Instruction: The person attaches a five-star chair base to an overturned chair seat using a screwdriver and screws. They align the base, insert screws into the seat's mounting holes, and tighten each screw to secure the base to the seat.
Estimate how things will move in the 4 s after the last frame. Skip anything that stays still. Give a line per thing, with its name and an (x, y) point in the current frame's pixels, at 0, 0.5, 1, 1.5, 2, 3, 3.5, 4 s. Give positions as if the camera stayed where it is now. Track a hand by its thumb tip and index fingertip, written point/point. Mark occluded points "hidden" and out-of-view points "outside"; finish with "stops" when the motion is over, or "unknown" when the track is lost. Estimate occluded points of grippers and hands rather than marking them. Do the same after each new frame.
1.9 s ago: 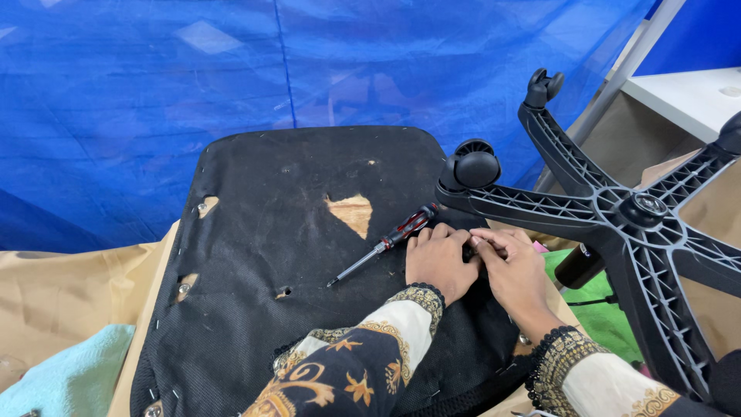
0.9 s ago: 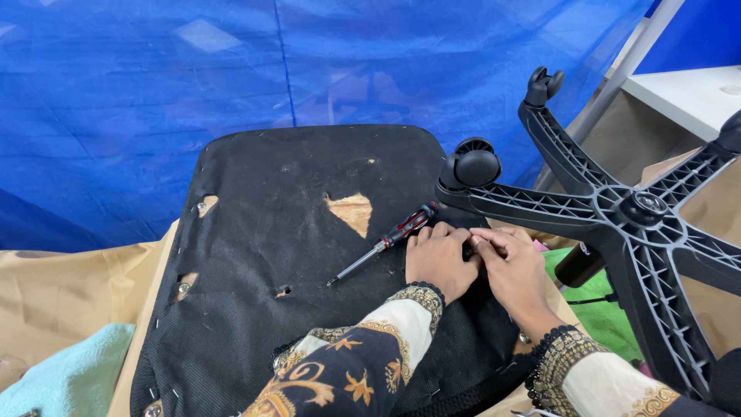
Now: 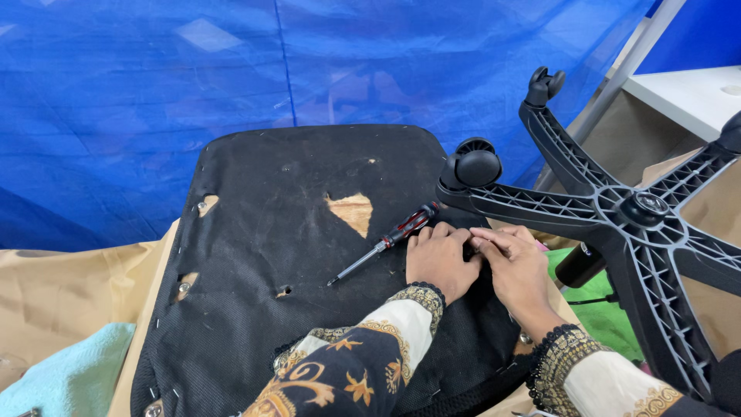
small metal screw: hidden (477, 244) (476, 244) (474, 245) (479, 245) (342, 207) (266, 246) (185, 260)
left hand: (477, 258)/(466, 239) (480, 258)/(466, 241) (477, 257)/(467, 241) (478, 257)/(468, 240) (478, 258)/(467, 242) (335, 205)/(342, 200) (253, 255)/(258, 246) (172, 267)/(175, 257)
right hand: (479, 244)/(478, 229) (483, 241)/(476, 228) (481, 241)/(478, 229) (482, 239)/(479, 228) (483, 241)/(478, 228) (351, 201)/(351, 196) (277, 248)/(274, 240) (195, 260)/(194, 252)

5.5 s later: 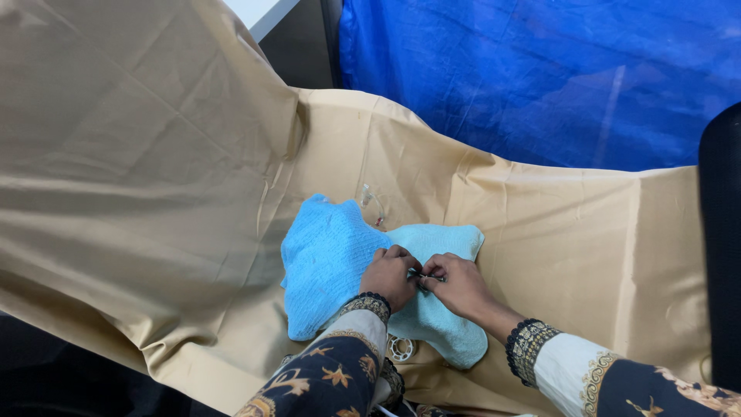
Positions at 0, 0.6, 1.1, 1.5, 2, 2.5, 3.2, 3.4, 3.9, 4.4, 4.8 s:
left hand: (414, 281)/(418, 269) (429, 263)/(434, 249) outside outside outside outside outside outside outside outside outside
right hand: (422, 282)/(426, 274) (455, 242)/(460, 230) outside outside outside outside outside outside outside unknown

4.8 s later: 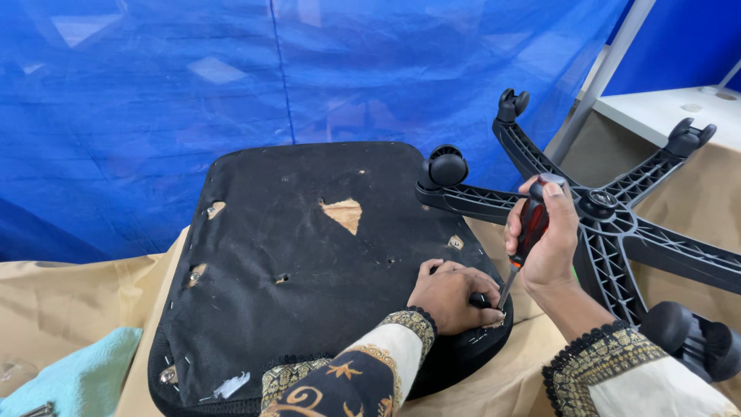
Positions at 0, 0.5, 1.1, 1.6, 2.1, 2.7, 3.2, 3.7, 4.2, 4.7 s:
right hand: (556, 188)/(528, 194) (544, 175)/(531, 183) (539, 171)/(537, 169) (535, 171)/(525, 172) (527, 176)/(521, 167) (550, 175)/(527, 173) (547, 178)/(524, 174) (545, 182)/(523, 176) (540, 176)/(519, 172) (540, 176)/(521, 175)

